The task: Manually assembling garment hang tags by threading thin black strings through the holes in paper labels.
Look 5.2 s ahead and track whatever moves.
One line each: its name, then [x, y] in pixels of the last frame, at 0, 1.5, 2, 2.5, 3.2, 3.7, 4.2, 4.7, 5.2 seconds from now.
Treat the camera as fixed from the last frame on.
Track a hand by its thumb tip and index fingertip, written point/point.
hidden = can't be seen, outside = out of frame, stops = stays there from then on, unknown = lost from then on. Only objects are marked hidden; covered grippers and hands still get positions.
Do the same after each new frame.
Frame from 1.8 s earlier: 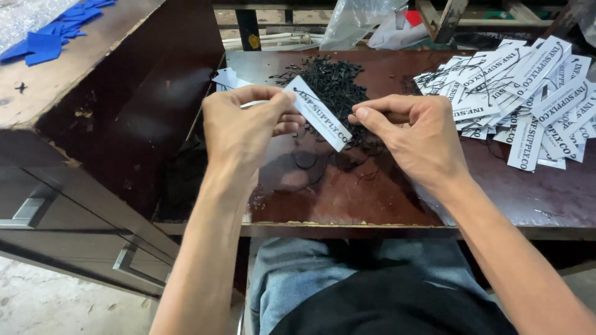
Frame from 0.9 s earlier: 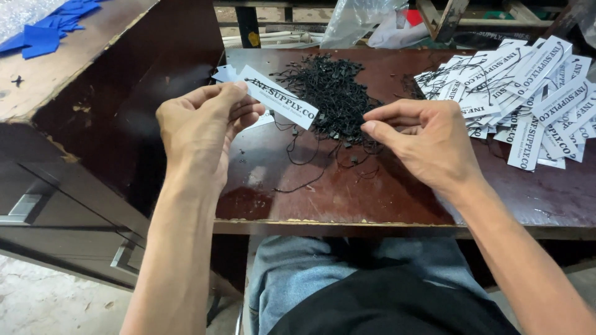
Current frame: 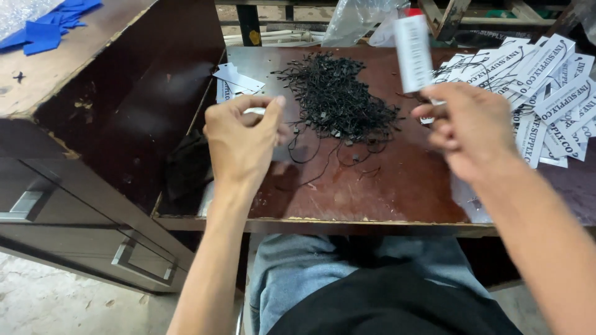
white printed hang tag: [252, 113] [253, 120] [245, 115] [228, 122] stops
thin black string: hidden hidden hidden hidden hidden hidden hidden [345, 135] [377, 52]
tangled bunch of black strings: [333, 96] [333, 96] [333, 96] [326, 105] [330, 102] [324, 102] [317, 93] [324, 81] [324, 81]
left hand: [283, 98]/[287, 108] [250, 126]/[242, 110] [246, 125]/[246, 112] [294, 124]/[300, 111] [291, 104]/[292, 99] [275, 88]/[278, 71] [274, 129]/[282, 111] [303, 139]/[308, 126] [318, 127]/[325, 126]
right hand: [423, 96]/[417, 92] [367, 126]/[362, 119] [358, 116]/[371, 86] [325, 119]/[340, 113] [377, 68]/[377, 62] [355, 103]/[352, 96] [350, 100]/[341, 89] [347, 130]/[348, 134] [387, 21]/[379, 24]

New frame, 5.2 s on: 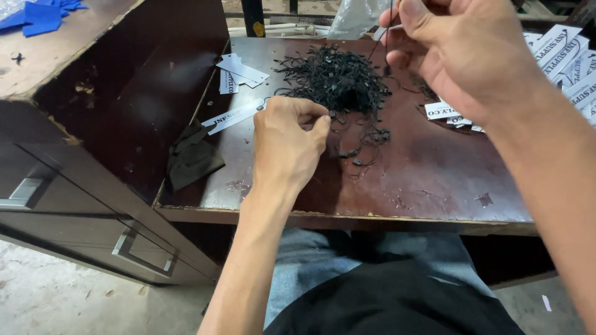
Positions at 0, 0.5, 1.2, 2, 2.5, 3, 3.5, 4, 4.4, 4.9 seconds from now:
thin black string: [388, 42] [375, 62] [338, 116] [413, 67] [403, 62] [386, 67] [357, 77] [407, 31] [410, 8] [376, 70]
thin black string: hidden hidden [341, 122] [303, 125] [301, 133] stops
left hand: [324, 119]/[331, 118] [380, 90]/[385, 68] [351, 86]/[357, 91] [300, 132]/[299, 134] [276, 125]/[268, 127] [279, 95]/[269, 82] [355, 71]/[359, 64] [256, 97]/[256, 87] [230, 109]/[227, 111] [228, 117]/[219, 118]
right hand: [399, 10]/[392, 12] [371, 41]/[371, 49] [338, 87]/[342, 97] [418, 62]/[399, 64] [407, 44]/[402, 47] [389, 51]/[379, 49] [349, 54]/[350, 57] [402, 16]/[411, 3] outside [363, 48]/[367, 48]

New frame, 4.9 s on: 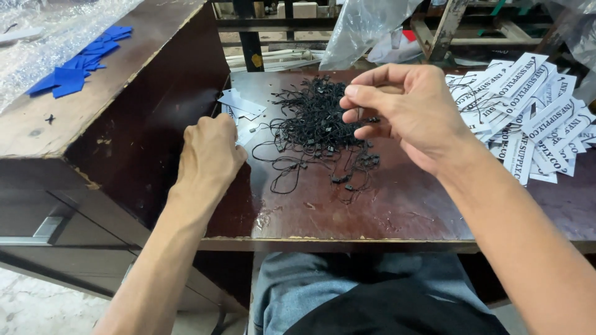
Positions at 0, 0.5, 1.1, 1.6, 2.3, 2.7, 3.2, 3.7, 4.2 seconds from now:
white printed hang tag: [244, 137] [244, 137] [251, 146] [257, 154] [252, 212] [252, 186] [260, 152] [300, 155] [303, 177]
thin black string: [358, 110] [353, 124] [337, 143] [308, 161] [304, 159] [307, 160] [314, 157] [332, 155] [332, 147]
left hand: [229, 151]/[221, 153] [245, 145]/[227, 149] [229, 152]/[225, 133] [272, 199]/[250, 179] [261, 246]/[253, 240] [244, 196]/[266, 199] [260, 168]/[257, 143] [289, 138]/[291, 136] [308, 173]/[302, 150]
right hand: [344, 92]/[347, 91] [342, 104]/[343, 102] [331, 129]/[331, 129] [302, 152]/[301, 148] [298, 149]/[301, 153] [302, 150]/[303, 158] [314, 145]/[310, 150] [330, 142]/[329, 146] [329, 139]/[330, 134]

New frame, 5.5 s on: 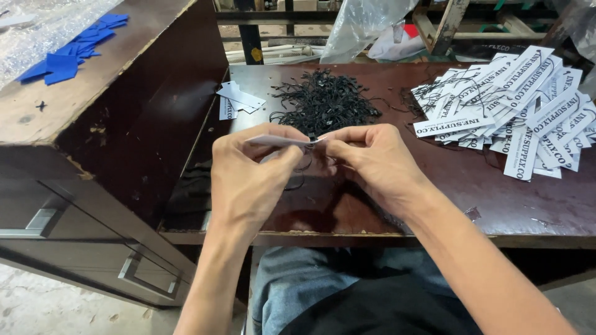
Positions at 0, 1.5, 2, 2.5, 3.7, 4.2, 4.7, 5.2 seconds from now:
white printed hang tag: [277, 141] [327, 173] [335, 172] [341, 169] [288, 131] [284, 140] [305, 135] [424, 65]
thin black string: [314, 143] [323, 138] [325, 142] [322, 141] [322, 124] [323, 127] [310, 129] [429, 107]
left hand: [296, 153]/[312, 146] [321, 134]/[321, 138] [325, 138]/[322, 141] [323, 145]/[320, 150] [257, 115]/[255, 116] [257, 120]/[255, 116] [273, 113]/[279, 116] [298, 111]/[297, 115]
right hand: [319, 144]/[315, 147] [330, 128]/[328, 133] [329, 144]/[326, 146] [327, 138]/[325, 142] [381, 129]/[373, 128] [391, 119]/[386, 124] [344, 148]/[334, 144] [430, 104]/[426, 101]

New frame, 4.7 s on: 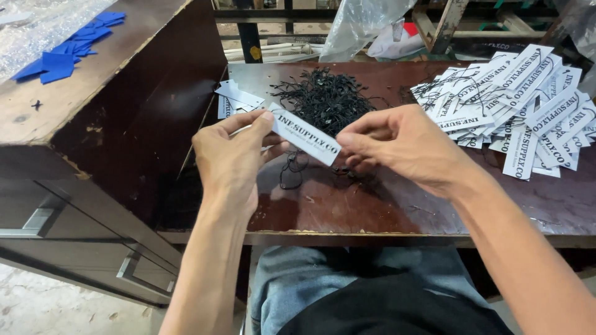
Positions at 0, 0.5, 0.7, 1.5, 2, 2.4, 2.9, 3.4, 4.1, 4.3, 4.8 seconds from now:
white printed hang tag: [304, 135] [424, 63] [496, 52] [532, 79] stops
white printed hang tag: [239, 95] [239, 95] [239, 95] [239, 95] [239, 95] [239, 95] [239, 95] [270, 118] [318, 154] [322, 160] [324, 161]
thin black string: [309, 128] [428, 106] hidden hidden hidden hidden hidden hidden hidden hidden hidden
thin black string: hidden hidden hidden hidden [345, 145] [358, 138] [356, 144] [366, 122] [341, 130] [345, 135] [345, 135]
left hand: [272, 112]/[277, 115] [297, 110]/[296, 114] [292, 119]/[293, 120] [294, 132]/[298, 134] [304, 134]/[308, 131] [263, 119]/[270, 115] [248, 107]/[253, 92] [243, 93]/[243, 101] [317, 118]/[331, 128] [323, 135]/[336, 125] [325, 134]/[333, 128]
right hand: [343, 147]/[333, 143] [430, 103]/[425, 100] [483, 88]/[489, 90] [406, 108]/[402, 109] [350, 139]/[347, 142] [358, 124]/[367, 117] [358, 135]/[351, 120] [370, 106]/[369, 100] [337, 128]/[338, 127] [328, 137]/[330, 131] [329, 133]/[326, 134]

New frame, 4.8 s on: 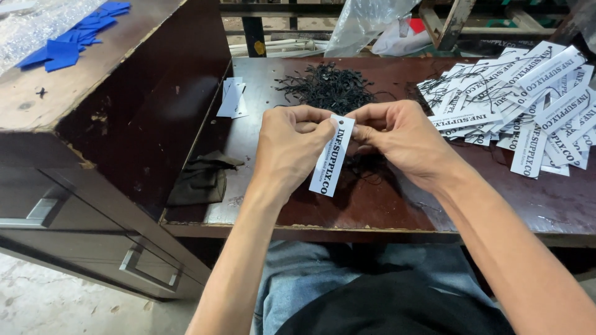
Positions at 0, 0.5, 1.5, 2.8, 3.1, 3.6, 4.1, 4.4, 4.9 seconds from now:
white printed hang tag: [332, 155] [330, 157] [341, 155] [292, 126] [284, 120] [262, 122] [266, 112] [259, 107] [254, 103]
thin black string: [352, 130] [342, 124] [335, 125] [342, 85] [319, 102] [303, 115] [306, 106] [303, 105] [282, 99]
left hand: [332, 128]/[340, 122] [327, 130]/[335, 125] [330, 128]/[334, 118] [267, 100]/[273, 103] [262, 90]/[262, 106] [271, 82]/[266, 79] [246, 76]/[243, 82] [245, 61]/[245, 71] [246, 47]/[254, 57]
right hand: [335, 128]/[332, 129] [350, 124]/[333, 127] [332, 122]/[329, 113] [410, 75]/[409, 73] [388, 118]/[377, 117] [335, 147]/[332, 151] [375, 133]/[366, 131] [371, 143]/[364, 140] [318, 138]/[313, 132]

